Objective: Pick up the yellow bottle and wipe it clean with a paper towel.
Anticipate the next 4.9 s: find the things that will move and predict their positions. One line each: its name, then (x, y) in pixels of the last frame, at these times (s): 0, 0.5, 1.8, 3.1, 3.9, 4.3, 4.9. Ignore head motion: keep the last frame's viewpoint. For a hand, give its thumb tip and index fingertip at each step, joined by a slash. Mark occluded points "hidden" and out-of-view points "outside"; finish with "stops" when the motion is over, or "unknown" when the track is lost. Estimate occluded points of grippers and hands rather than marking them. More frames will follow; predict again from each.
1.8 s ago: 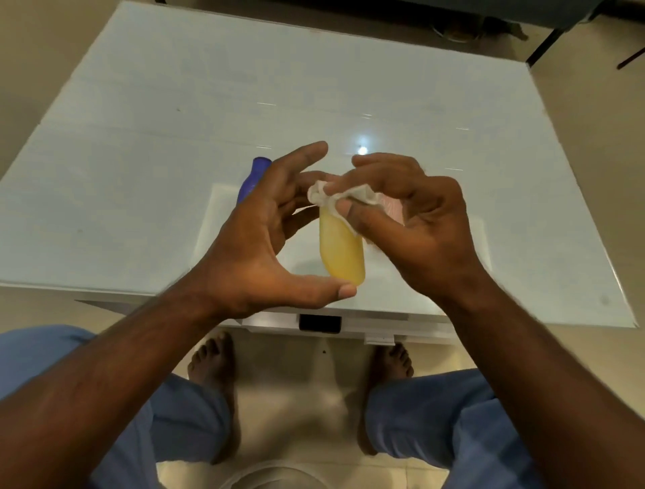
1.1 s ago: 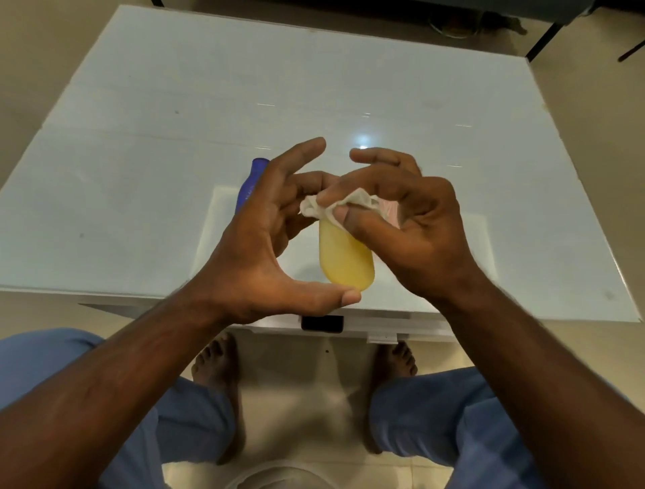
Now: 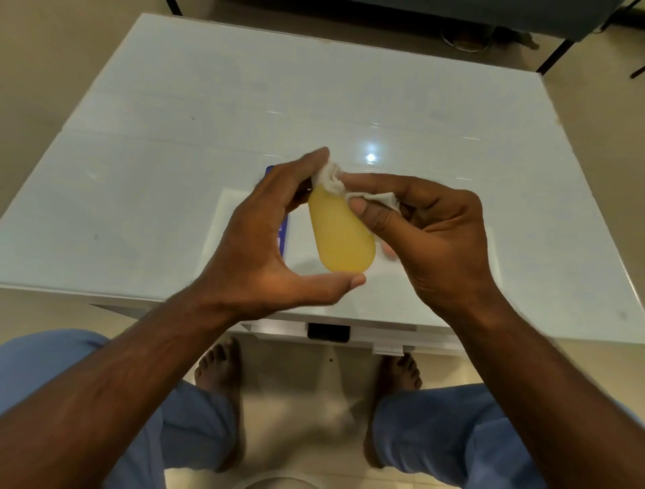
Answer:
yellow bottle with white cap: (339, 222) (338, 219) (321, 197) (339, 212) (344, 214) stops
white paper towel: (355, 196) (357, 218) (369, 234) (397, 167) (419, 179) (429, 177) (400, 183)
left hand: (358, 275)/(324, 162) (353, 274)/(325, 156) (348, 238)/(293, 139) (359, 275)/(316, 148) (364, 275)/(322, 149) stops
right hand: (361, 205)/(359, 174) (364, 223)/(358, 207) (378, 221)/(363, 211) (394, 181)/(394, 152) (413, 187)/(406, 183) (415, 192)/(425, 162) (401, 182)/(397, 170)

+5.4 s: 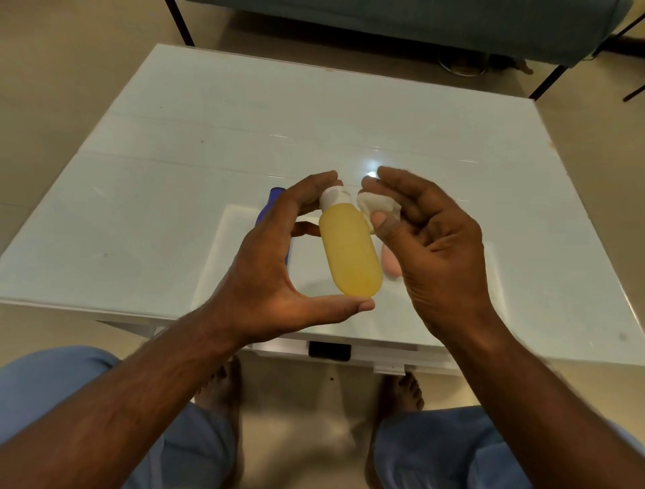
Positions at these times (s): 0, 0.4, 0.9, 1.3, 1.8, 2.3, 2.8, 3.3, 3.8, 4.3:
yellow bottle with white cap: (349, 244) (345, 235) (340, 240) (345, 252) (357, 269) (341, 243) (345, 249) (346, 257) (342, 250) (343, 262)
white paper towel: (377, 207) (372, 208) (316, 244) (367, 204) (356, 220) (358, 209) (353, 208) (363, 212) (369, 231) (365, 248)
left hand: (370, 305)/(335, 182) (361, 293)/(321, 176) (362, 299)/(328, 184) (366, 312)/(337, 193) (371, 325)/(344, 198) (359, 289)/(314, 179) (363, 301)/(330, 194) (362, 293)/(326, 193) (351, 296)/(316, 189) (360, 316)/(329, 192)
right hand: (380, 217)/(385, 181) (379, 217)/(374, 191) (340, 236)/(328, 237) (385, 214)/(377, 190) (382, 230)/(368, 217) (385, 226)/(371, 206) (369, 221)/(367, 200) (376, 216)/(369, 190) (385, 226)/(360, 211) (379, 243)/(358, 230)

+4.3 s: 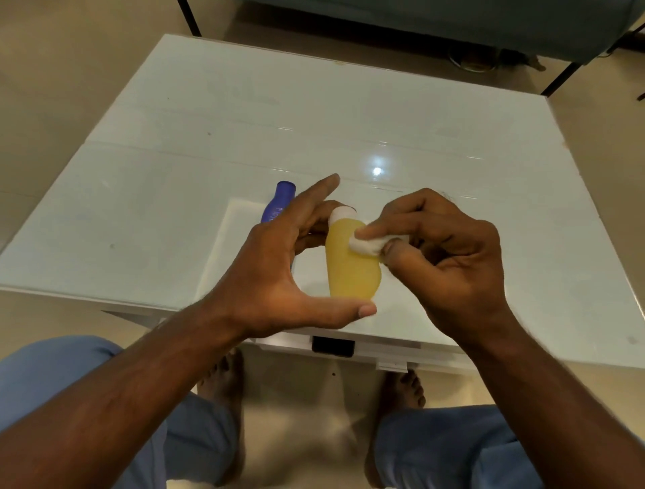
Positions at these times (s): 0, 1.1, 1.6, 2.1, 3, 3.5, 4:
yellow bottle with white cap: (352, 257) (326, 242) (335, 245) (323, 234) (330, 262) (334, 295) (341, 284)
white paper towel: (375, 244) (379, 225) (365, 248) (348, 274) (336, 288) (349, 269) (347, 265)
left hand: (368, 312)/(338, 186) (356, 300)/(329, 170) (359, 299)/(329, 173) (348, 295)/(319, 168) (349, 325)/(336, 189) (359, 357)/(352, 214) (360, 342)/(345, 204)
right hand: (389, 239)/(368, 225) (387, 225)/(374, 219) (358, 234)/(372, 215) (360, 274)/(342, 268) (352, 281)/(337, 285) (352, 260)/(337, 267) (356, 260)/(342, 264)

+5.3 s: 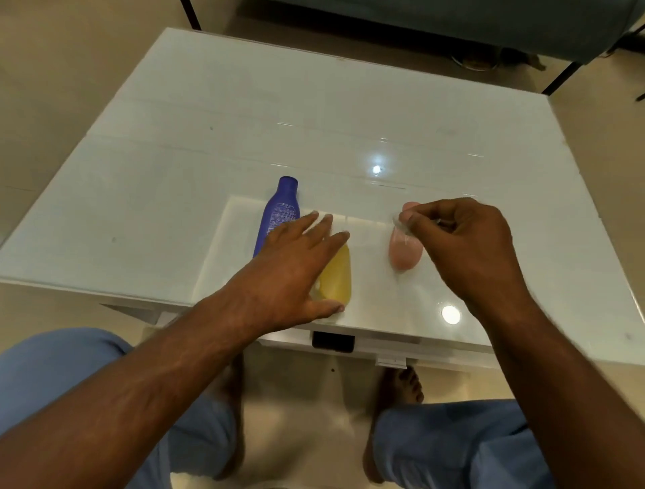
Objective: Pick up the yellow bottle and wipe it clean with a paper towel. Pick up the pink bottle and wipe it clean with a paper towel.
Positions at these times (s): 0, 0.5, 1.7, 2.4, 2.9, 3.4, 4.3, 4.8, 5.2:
yellow bottle with white cap: (337, 268) (332, 253) stops
white paper towel: (404, 222) (425, 215) (380, 260) (351, 237) (371, 237) (363, 242) (365, 223) (364, 225) (360, 242)
pink bottle: (405, 242) (405, 242) (349, 244) (353, 268) (358, 261) (343, 244) (330, 213) (350, 261) (360, 289)
left hand: (347, 304)/(348, 228) (340, 279)/(345, 240) (368, 297)/(333, 208) (376, 315)/(356, 214) (380, 313)/(355, 199) (372, 304)/(331, 170) (363, 250)/(320, 158) (376, 314)/(347, 183) (381, 345)/(365, 200)
right hand: (405, 211)/(402, 214) (425, 214)/(419, 210) (337, 271)/(361, 258) (358, 243)/(353, 228) (377, 244)/(374, 235) (372, 244)/(369, 234) (367, 235)/(368, 222) (373, 227)/(367, 217) (365, 243)/(352, 236)

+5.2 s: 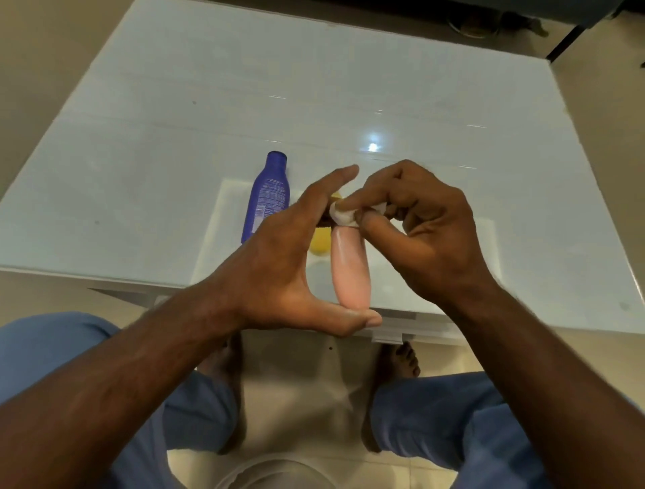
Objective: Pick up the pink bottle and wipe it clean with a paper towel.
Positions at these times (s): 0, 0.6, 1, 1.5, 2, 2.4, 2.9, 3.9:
white paper towel: (351, 215) (340, 254) (330, 268) (361, 195) (350, 242) (374, 209) (369, 212) (356, 219)
pink bottle: (350, 262) (332, 268) (336, 295) (349, 243) (334, 224) (330, 197) (333, 217) (336, 222)
left hand: (373, 318)/(354, 170) (351, 315)/(341, 172) (357, 311)/(345, 172) (374, 296)/(334, 157) (369, 283)/(323, 150) (359, 258)/(309, 137) (357, 278)/(330, 158) (365, 277)/(340, 172)
right hand: (356, 216)/(341, 209) (344, 248)/(327, 249) (334, 261)/(323, 262) (370, 193)/(359, 182) (357, 238)/(342, 235) (379, 179)/(357, 197) (351, 205)/(344, 211) (367, 217)/(362, 203)

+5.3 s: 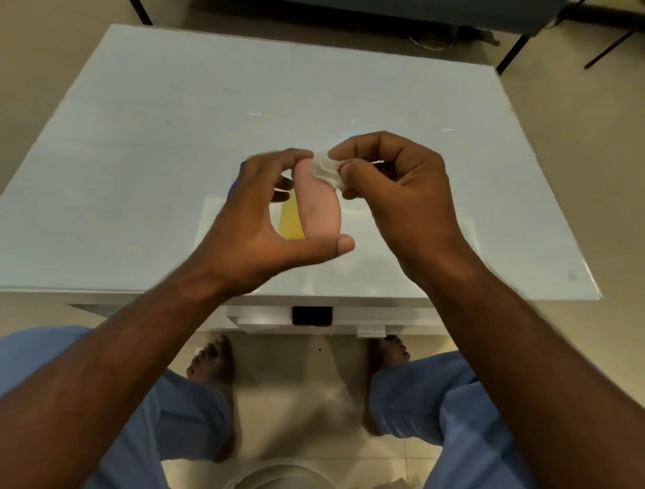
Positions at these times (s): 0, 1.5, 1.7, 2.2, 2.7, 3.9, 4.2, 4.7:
white paper towel: (329, 170) hidden (356, 194) (336, 240) (340, 212) (313, 266) (385, 168) (334, 209)
pink bottle: (316, 200) (330, 214) (327, 207) (309, 210) (327, 259) (301, 221) (311, 222) (305, 211)
left hand: (349, 243)/(315, 155) (350, 269)/(314, 157) (352, 267)/(316, 157) (336, 269)/(317, 165) (339, 308)/(335, 196) (325, 283)/(311, 193) (331, 279)/(310, 172) (334, 261)/(298, 140)
right hand: (352, 166)/(336, 157) (339, 188)/(333, 194) (356, 177)/(346, 175) (320, 239)/(315, 231) (329, 215)/(322, 202) (301, 266)/(298, 254) (385, 161)/(383, 148) (342, 207)/(322, 204)

